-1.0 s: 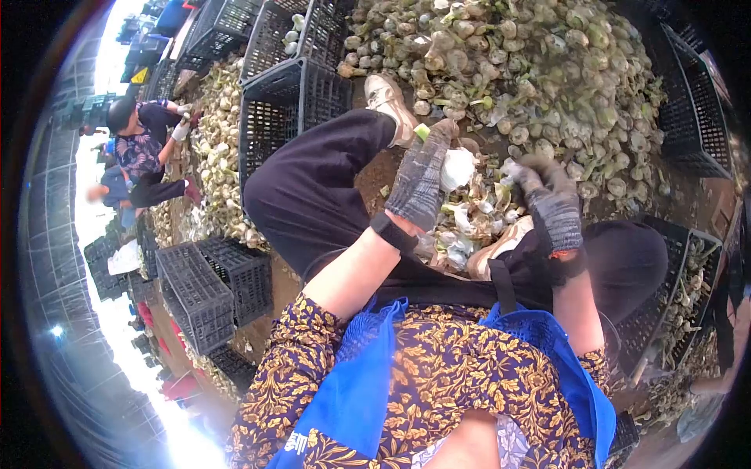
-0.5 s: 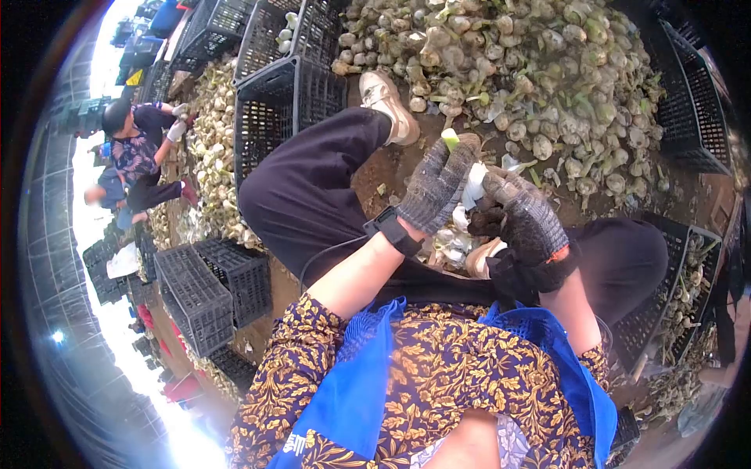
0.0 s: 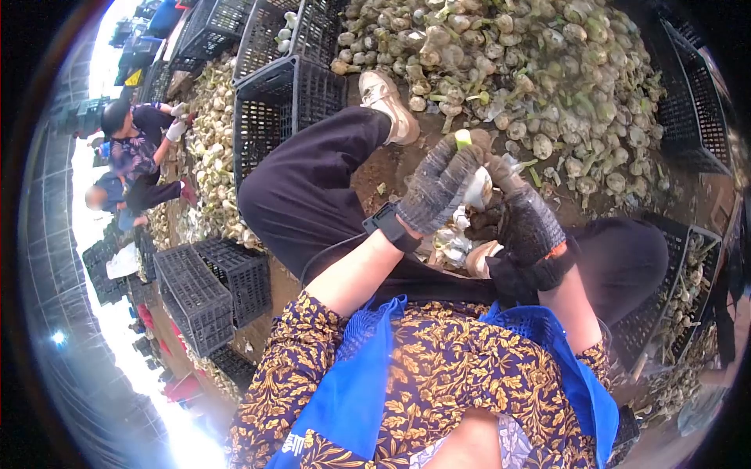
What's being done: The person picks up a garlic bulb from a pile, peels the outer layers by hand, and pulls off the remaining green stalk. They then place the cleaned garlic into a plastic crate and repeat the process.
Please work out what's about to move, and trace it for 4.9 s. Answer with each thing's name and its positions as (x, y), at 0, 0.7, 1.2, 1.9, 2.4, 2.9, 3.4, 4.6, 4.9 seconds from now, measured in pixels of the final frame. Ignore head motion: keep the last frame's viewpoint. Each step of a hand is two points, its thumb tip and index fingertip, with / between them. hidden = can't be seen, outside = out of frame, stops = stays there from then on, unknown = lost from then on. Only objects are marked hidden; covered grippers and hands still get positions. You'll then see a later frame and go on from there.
white garlic bulb with green stalk: (478, 186) (453, 157) (262, 13) hidden hidden hidden hidden hidden hidden
garlic bulb with green stalk: hidden hidden hidden hidden (481, 110) (511, 172) (510, 182) stops
left hand: (470, 160)/(479, 141) (426, 124)/(449, 129) (250, 33)/(278, 21) (448, 42)/(434, 26) (477, 97)/(474, 90) (497, 161)/(495, 140) (492, 174)/(497, 157) (494, 164)/(501, 160) (495, 165)/(501, 163)
right hand: (493, 167)/(472, 175) (499, 190)/(498, 184) (476, 196)/(473, 190) (477, 175)/(473, 174) (499, 154)/(506, 143) (533, 168)/(515, 171) (525, 186)/(511, 178) (533, 186)/(529, 177) (530, 190)/(525, 181)

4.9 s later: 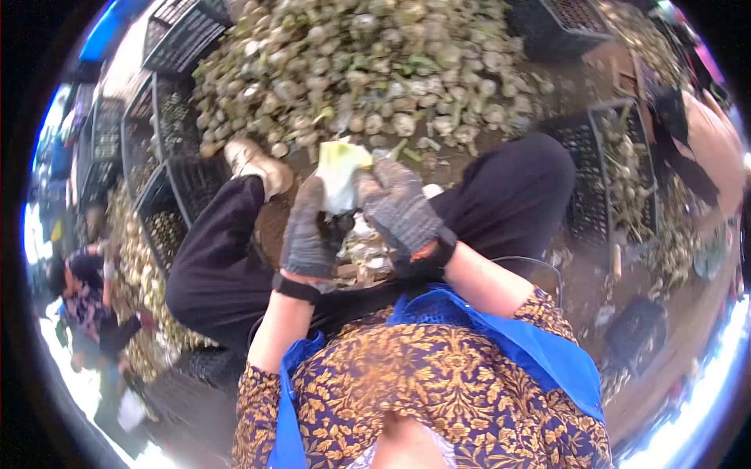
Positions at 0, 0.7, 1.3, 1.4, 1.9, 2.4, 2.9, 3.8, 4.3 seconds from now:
garlic bulb with green stalk: (338, 185) (321, 200) (304, 192) (274, 199) (291, 191) (318, 208) (319, 198) (259, 185) hidden
left hand: (314, 182)/(330, 173) (302, 175)/(333, 175) (270, 173)/(306, 163) (265, 175)/(295, 167) (256, 179)/(288, 178) (310, 194)/(310, 173) (296, 185)/(299, 174) (242, 166)/(251, 165) (244, 116)/(228, 112)
right hand: (359, 183)/(355, 177) (331, 209)/(332, 194) (342, 167)/(320, 168) (396, 125)/(360, 128) (330, 195)/(345, 176) (320, 199)/(320, 194) (339, 196)/(334, 173) (341, 192)/(342, 188) (361, 219)/(350, 201)

